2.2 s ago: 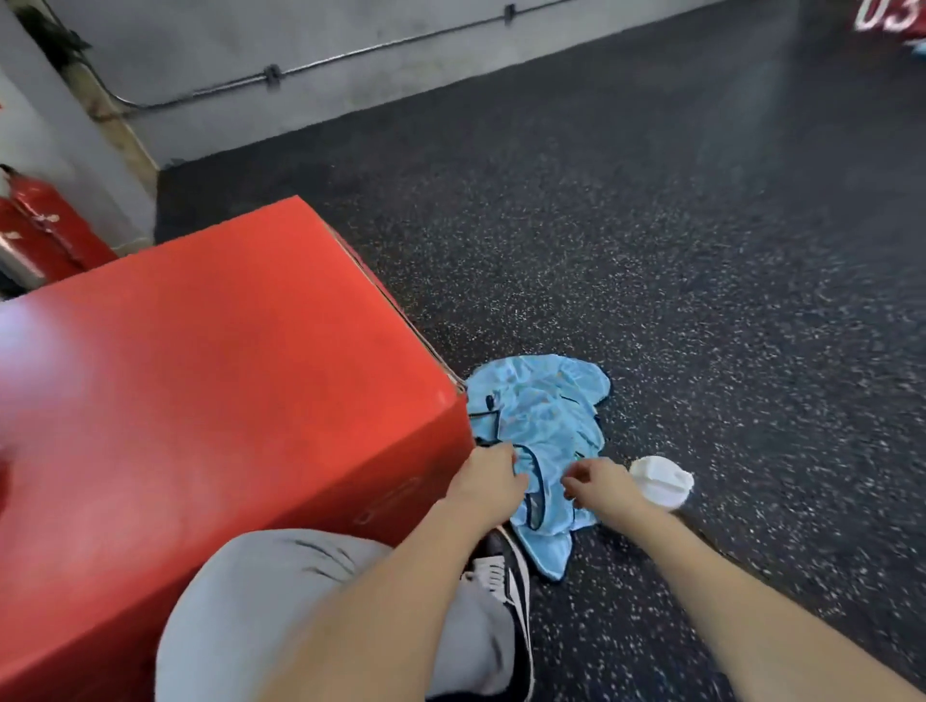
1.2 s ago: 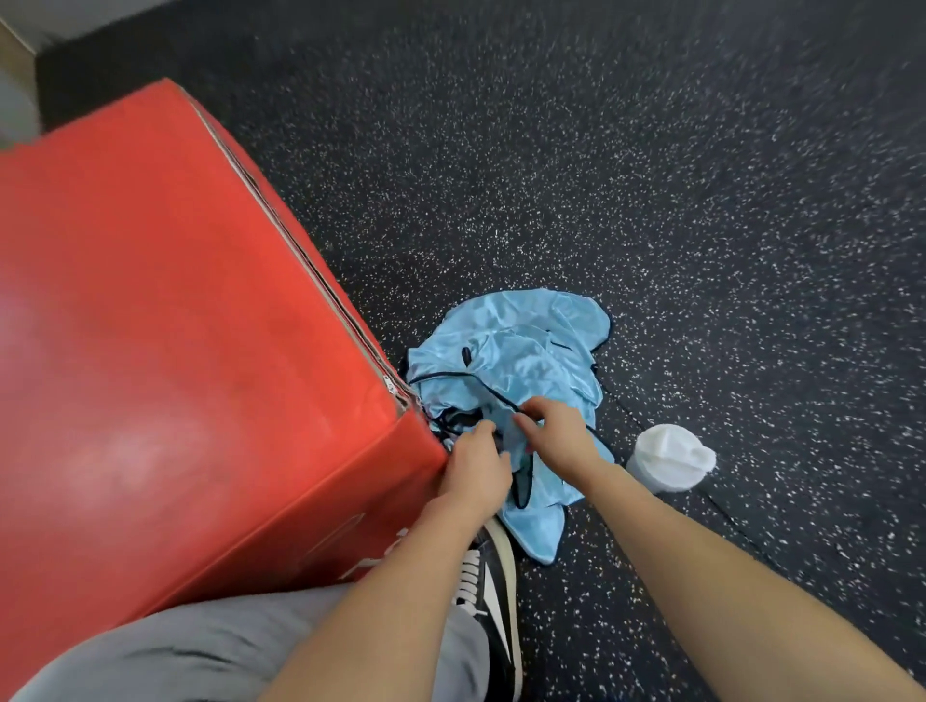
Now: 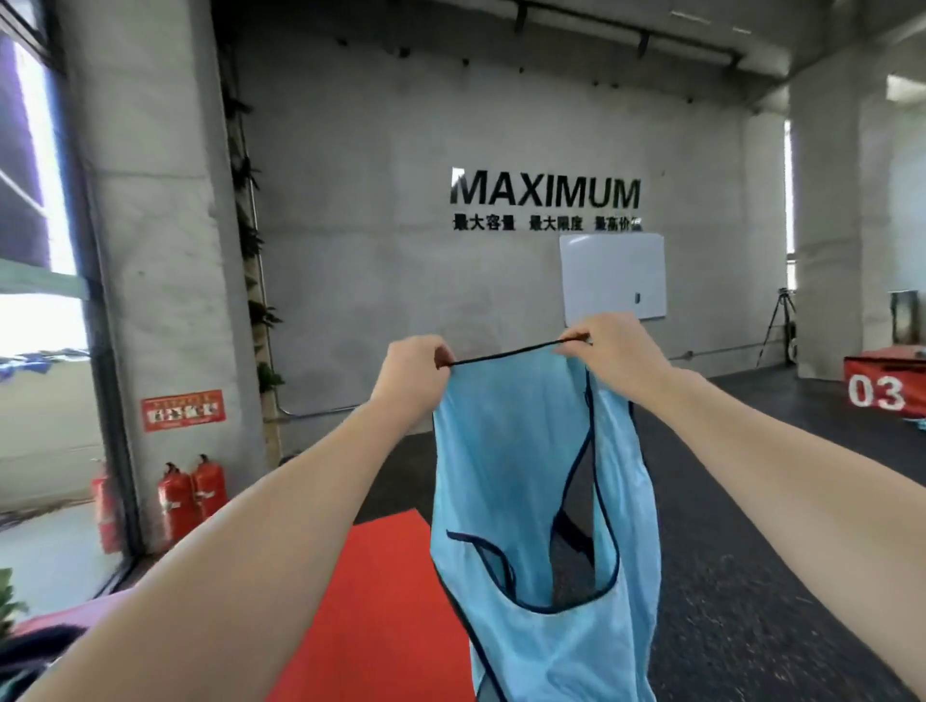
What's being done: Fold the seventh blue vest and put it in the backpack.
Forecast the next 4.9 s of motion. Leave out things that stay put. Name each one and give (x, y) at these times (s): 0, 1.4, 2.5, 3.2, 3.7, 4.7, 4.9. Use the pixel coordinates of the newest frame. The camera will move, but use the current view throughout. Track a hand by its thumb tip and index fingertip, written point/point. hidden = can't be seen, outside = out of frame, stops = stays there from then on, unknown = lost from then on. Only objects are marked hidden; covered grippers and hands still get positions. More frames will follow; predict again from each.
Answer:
light blue vest with black trim: (547, 543) (268, 518) outside outside (310, 701) outside outside
left hand: (436, 372)/(448, 369) (75, 352)/(87, 346) outside outside outside outside outside
right hand: (558, 343)/(558, 350) (399, 328)/(397, 332) (351, 657)/(350, 650) outside outside outside outside

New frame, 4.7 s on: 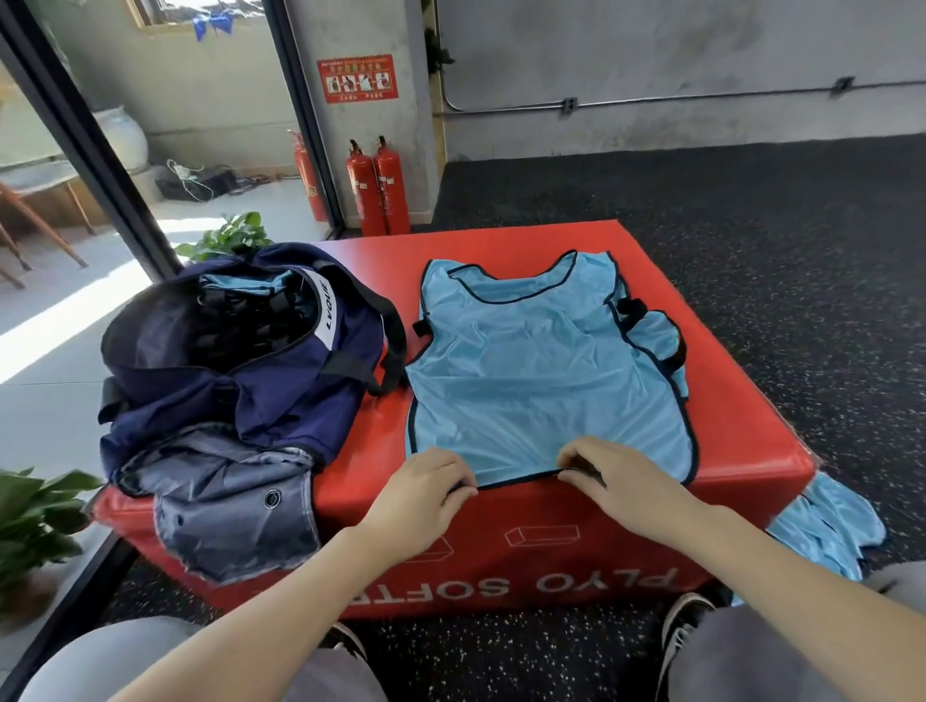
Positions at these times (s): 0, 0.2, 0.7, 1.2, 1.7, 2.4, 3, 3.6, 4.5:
light blue vest with black trim: (538, 373) (539, 362) (559, 319) (545, 332) (549, 336) (541, 327) (541, 347) (530, 362) (536, 364)
left hand: (473, 487)/(473, 487) (458, 440)/(457, 436) (444, 237)/(448, 244) (477, 369)/(483, 361) (524, 408)/(518, 405) (469, 366)/(476, 364) (408, 410)/(429, 406) (438, 365)/(454, 363) (462, 323)/(468, 321)
right hand: (561, 478)/(558, 468) (598, 458)/(587, 447) (674, 248)/(664, 249) (627, 371)/(628, 373) (583, 412)/(585, 411) (614, 381)/(607, 374) (703, 418)/(683, 412) (590, 376)/(579, 369) (505, 338)/(497, 335)

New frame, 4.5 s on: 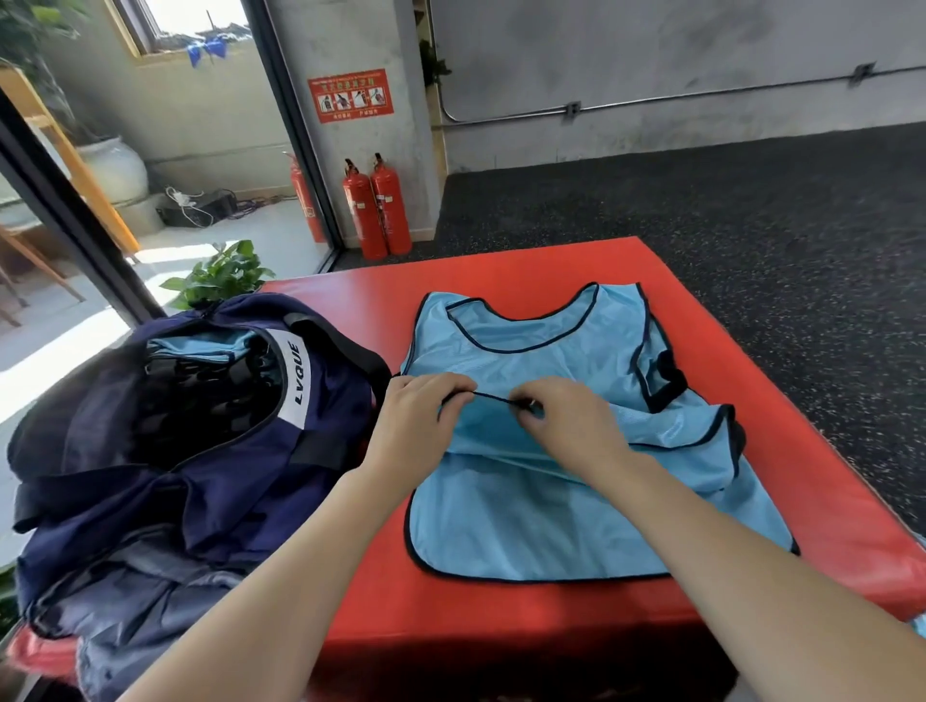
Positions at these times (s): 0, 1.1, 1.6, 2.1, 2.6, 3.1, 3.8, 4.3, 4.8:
light blue vest with black trim: (557, 441) (571, 451) (560, 443) (600, 388) (679, 170) (560, 265) (539, 427) (536, 353) outside
left hand: (462, 391)/(469, 388) (419, 546)/(449, 546) (456, 561)/(452, 554) (362, 333)/(398, 325) unknown
right hand: (516, 405)/(507, 401) (766, 570)/(752, 548) (759, 548)/(758, 548) (849, 344)/(840, 330) unknown

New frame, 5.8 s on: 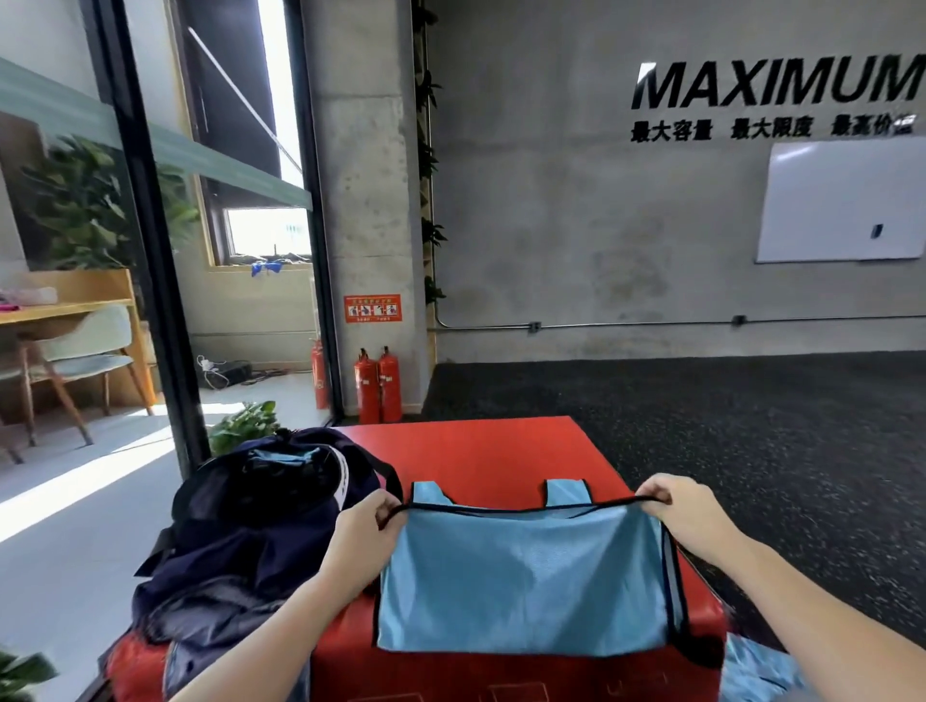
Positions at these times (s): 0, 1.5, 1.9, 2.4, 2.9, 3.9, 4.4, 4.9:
light blue vest with black trim: (524, 576) (503, 578) (499, 564) (495, 556) (493, 553) (515, 587) stops
left hand: (403, 517)/(400, 521) (413, 484)/(421, 470) (412, 479)/(422, 462) (410, 472)/(419, 455) (412, 473)/(420, 455) (452, 532)/(449, 523) (427, 538)/(433, 528) (429, 542)/(437, 533)
right hand: (644, 512)/(637, 508) (438, 492)/(438, 491) (432, 475)/(440, 471) (439, 467)/(445, 491) (445, 446)/(434, 464) (528, 520)/(530, 517) (602, 545)/(594, 529) (597, 540)/(595, 533)

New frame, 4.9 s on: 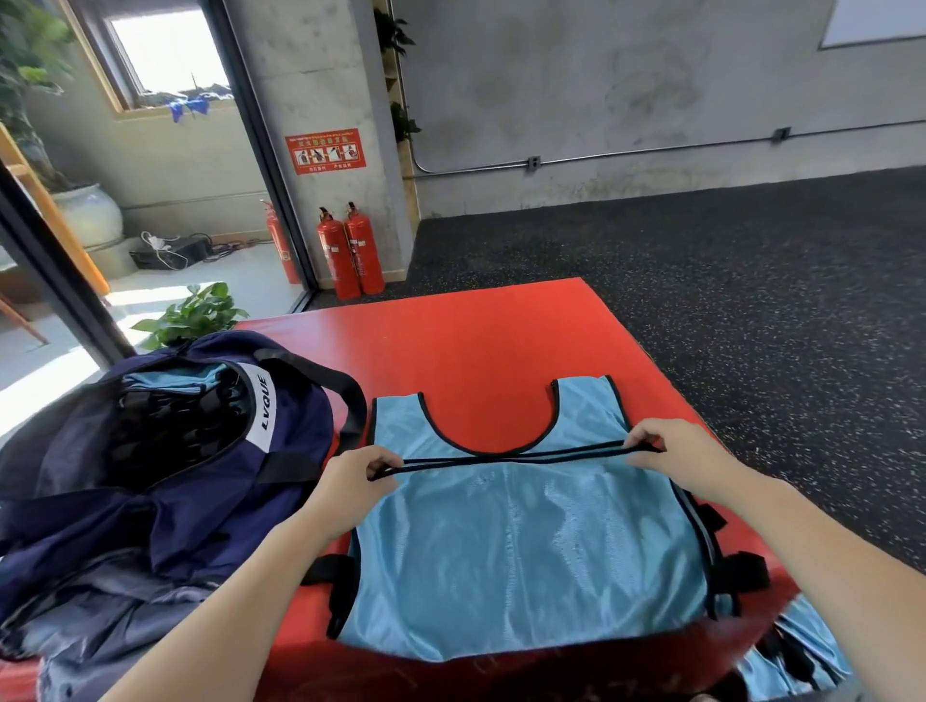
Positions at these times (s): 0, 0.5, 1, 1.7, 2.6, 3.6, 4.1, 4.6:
light blue vest with black trim: (524, 536) (521, 533) (507, 482) (520, 516) (524, 501) (519, 493) (525, 479) (539, 414)
left hand: (394, 483)/(404, 470) (392, 464)/(384, 465) (372, 386)/(371, 383) (388, 443)/(388, 444) (392, 401)/(391, 405) (452, 523)/(431, 485) (424, 506)/(406, 463) (446, 408)/(438, 381)
right hand: (628, 463)/(626, 456) (634, 443)/(637, 447) (615, 385)/(615, 373) (616, 432)/(625, 433) (620, 395)/(629, 405) (560, 536)/(569, 484) (586, 500)/(606, 453) (569, 440)/(590, 418)

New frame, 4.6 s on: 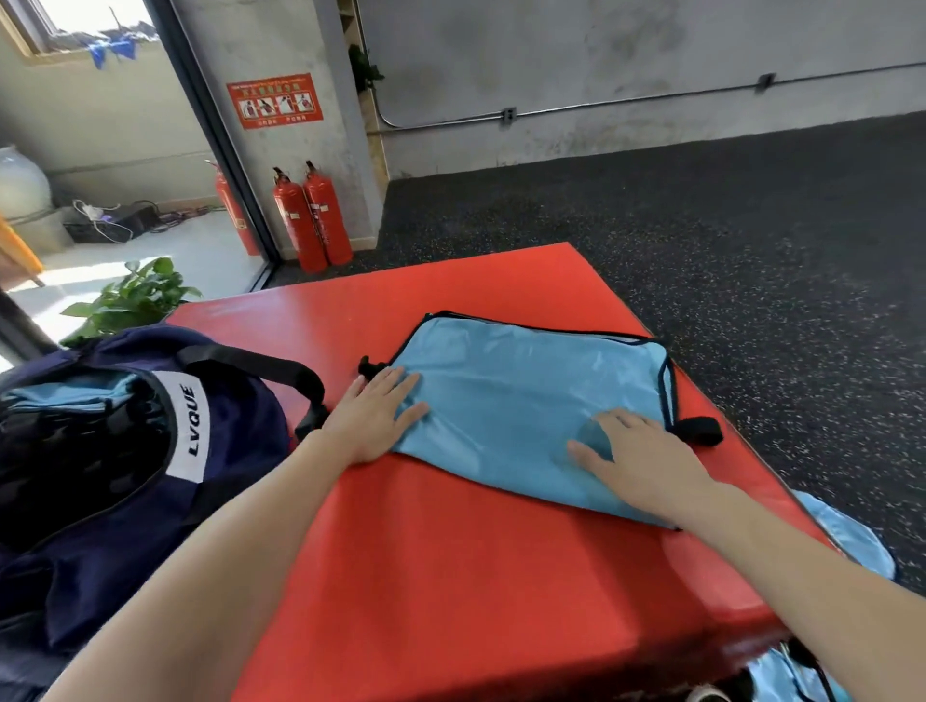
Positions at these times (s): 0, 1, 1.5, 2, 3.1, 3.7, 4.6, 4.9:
light blue vest with black trim: (532, 410) (506, 466) (468, 503) (476, 526) (525, 651) (504, 539) (485, 541) (490, 539)
left hand: (423, 406)/(413, 372) (404, 560)/(390, 495) (402, 661)/(392, 604) outside/(391, 667) (353, 671)/(344, 658) (375, 466)/(368, 445) (403, 458)/(378, 418) (409, 460)/(405, 421)
right hand: (570, 442)/(592, 412) (510, 611)/(526, 595) (532, 583)/(525, 555) (623, 669)/(603, 579) (653, 590)/(653, 607) (581, 431)/(580, 441) (439, 459)/(456, 426) (455, 468)/(453, 394)

